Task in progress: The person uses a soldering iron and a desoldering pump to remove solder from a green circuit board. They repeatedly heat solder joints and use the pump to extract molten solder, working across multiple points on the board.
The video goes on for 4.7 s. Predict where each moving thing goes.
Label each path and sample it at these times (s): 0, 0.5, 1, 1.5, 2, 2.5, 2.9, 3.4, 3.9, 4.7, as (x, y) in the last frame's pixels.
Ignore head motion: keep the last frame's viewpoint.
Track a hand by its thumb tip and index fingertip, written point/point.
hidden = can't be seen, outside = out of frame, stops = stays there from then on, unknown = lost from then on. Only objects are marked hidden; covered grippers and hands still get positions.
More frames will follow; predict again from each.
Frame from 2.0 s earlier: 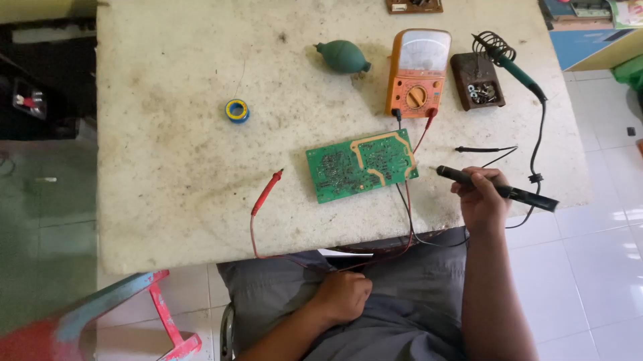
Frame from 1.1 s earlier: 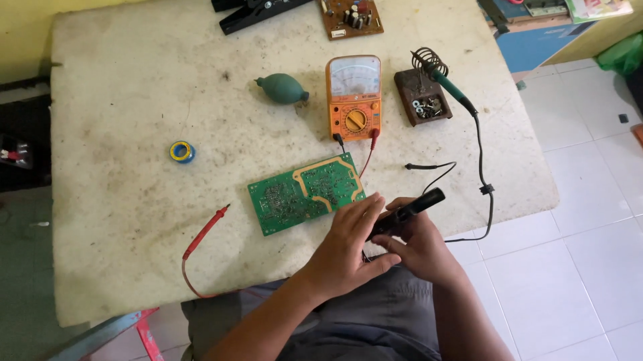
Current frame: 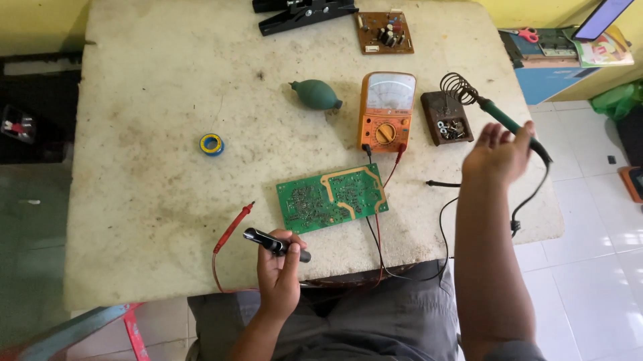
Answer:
black and silver desoldering pump: (276, 245) (279, 245) (279, 233) (282, 199) (282, 203) stops
teal-handled soldering iron: (499, 115) (534, 236) (414, 223) (398, 207) (396, 202) (395, 204) (393, 205) stops
left hand: (294, 248)/(292, 237) (288, 252)/(289, 234) (292, 241)/(281, 225) (283, 197)/(275, 192) (285, 199)/(275, 197) (289, 199)/(279, 197) (290, 199)/(280, 197) stops
right hand: (534, 127)/(520, 126) (557, 242)/(556, 245) (426, 220)/(425, 210) (411, 214)/(410, 206) (407, 214)/(409, 207) stops

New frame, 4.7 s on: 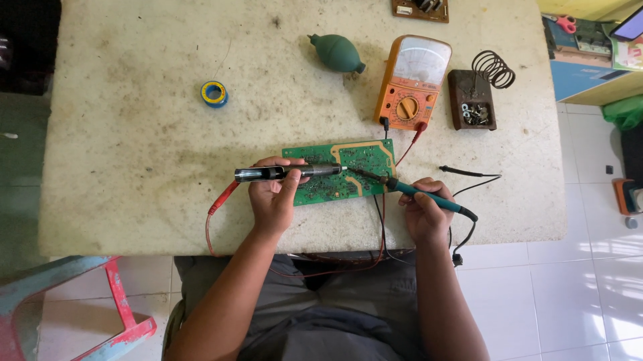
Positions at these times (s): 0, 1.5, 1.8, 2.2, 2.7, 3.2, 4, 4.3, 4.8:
black and silver desoldering pump: (289, 171) (281, 242) (288, 233) (284, 232) (256, 217) (255, 209) (259, 209) (259, 208) (264, 205)
teal-handled soldering iron: (408, 190) (414, 191) (412, 190) (411, 189) (408, 193) (390, 199) stops
left hand: (297, 170)/(287, 165) (275, 257)/(293, 252) (296, 231)/(301, 248) (298, 236)/(302, 240) (273, 219)/(267, 210) (260, 208)/(251, 200) (265, 205)/(257, 199) (266, 205)/(259, 198) (269, 205)/(262, 197)
right hand: (415, 197)/(418, 191) (425, 198)/(426, 192) (425, 198)/(425, 191) (426, 199)/(425, 190) (424, 202)/(422, 193) (404, 207)/(406, 202) (398, 204)/(401, 199) stops

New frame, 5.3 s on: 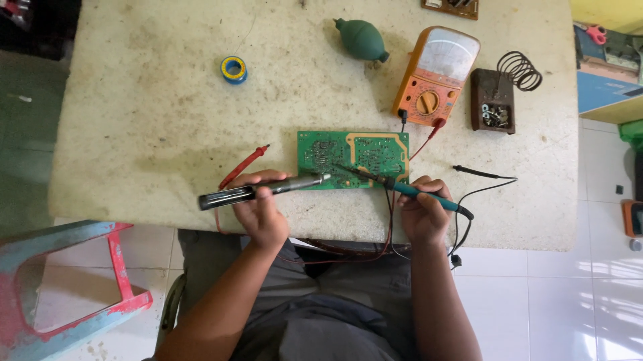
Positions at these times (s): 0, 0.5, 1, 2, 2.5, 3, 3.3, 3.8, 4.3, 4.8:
black and silver desoldering pump: (263, 190) (312, 233) (314, 224) (261, 198) (254, 203) stops
teal-handled soldering iron: (401, 188) (402, 187) (404, 187) (402, 187) (383, 201) stops
left hand: (263, 189)/(258, 179) (305, 262)/(316, 238) (323, 226)/(318, 235) (282, 206)/(280, 197) (268, 200)/(264, 191) (266, 206)/(264, 196) stops
right hand: (419, 197)/(420, 193) (424, 199)/(425, 192) (424, 199)/(424, 192) (421, 199)/(421, 189) (396, 208)/(399, 203) (393, 206)/(396, 201) stops

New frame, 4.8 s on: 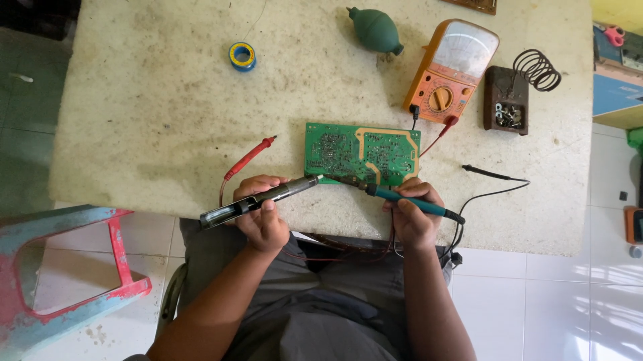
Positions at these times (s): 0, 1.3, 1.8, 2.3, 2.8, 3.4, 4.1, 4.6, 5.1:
black and silver desoldering pump: (261, 200) (298, 231) (292, 235) (289, 211) (306, 192) (305, 186) stops
teal-handled soldering iron: (390, 195) (409, 189) (409, 189) (416, 188) (428, 191) stops
left hand: (269, 201)/(267, 190) (296, 263)/(311, 230) (287, 248)/(305, 239) (310, 210)/(307, 205) (320, 196)/(313, 182) (316, 187)/(310, 177) stops
right hand: (400, 202)/(404, 198) (427, 198)/(428, 191) (427, 197)/(427, 191) (435, 199)/(432, 187) (445, 202)/(448, 196) (436, 201)/(438, 197) stops

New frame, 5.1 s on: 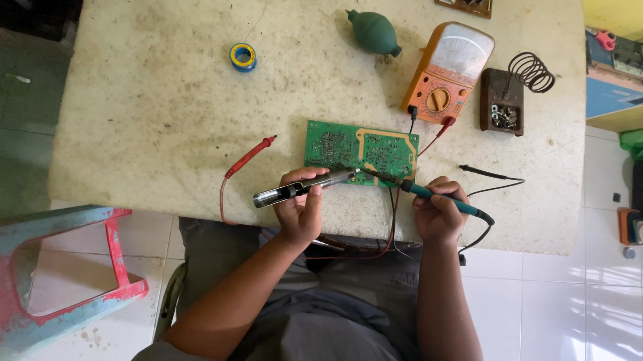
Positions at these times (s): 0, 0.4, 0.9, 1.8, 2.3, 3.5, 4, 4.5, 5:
black and silver desoldering pump: (305, 186) (306, 186) (303, 186) (306, 208) (322, 205) (284, 145) (287, 153) stops
teal-handled soldering iron: (423, 192) (423, 192) (423, 191) (431, 187) (430, 184) (418, 181) (412, 178) stops
left hand: (317, 184)/(312, 177) (316, 184)/(312, 177) (316, 184)/(313, 177) (289, 223)/(324, 219) (329, 199)/(333, 218) (293, 142)/(287, 135) (289, 148)/(284, 145) (291, 151)/(286, 148) (293, 151)/(290, 148)
right hand: (432, 200)/(435, 195) (432, 200)/(435, 195) (431, 200)/(434, 195) (449, 197)/(449, 190) (448, 196)/(448, 188) (436, 194)/(438, 188) (429, 190)/(435, 185) stops

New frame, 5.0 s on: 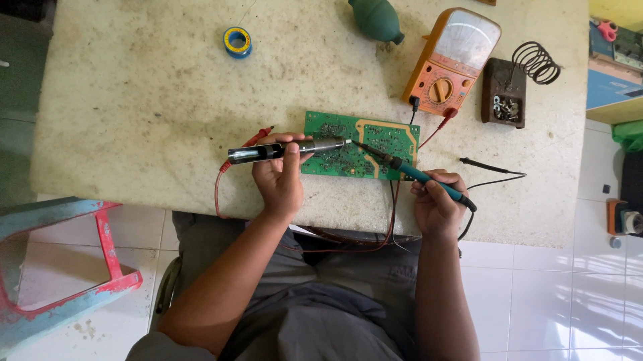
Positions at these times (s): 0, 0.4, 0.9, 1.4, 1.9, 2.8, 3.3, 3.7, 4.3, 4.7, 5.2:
black and silver desoldering pump: (288, 149) (290, 149) (289, 150) (286, 151) (281, 160) (293, 170) (325, 174) (327, 198) (317, 212) (316, 206) (337, 198)
teal-handled soldering iron: (411, 171) (411, 171) (411, 170) (411, 170) (421, 170) (420, 168) (421, 168) (421, 169) (422, 168) (426, 168) (428, 168)
left hand: (292, 144)/(289, 141) (294, 143)/(291, 141) (292, 144)/(289, 141) (289, 143)/(286, 142) (280, 149)/(278, 150) (309, 170)/(308, 172) (338, 175)/(339, 201) (343, 209)/(348, 200) (318, 230)/(332, 209) (316, 222)/(330, 210) (347, 208)/(340, 211)
right hand: (430, 183)/(435, 180) (431, 183)/(435, 179) (431, 183)/(436, 179) (431, 183)/(436, 179) (441, 182)/(444, 178) (444, 180)/(445, 178) (445, 181)/(446, 177) (446, 181)/(446, 177) (448, 181)/(447, 178) (451, 182)/(453, 180) (452, 183)/(453, 179)

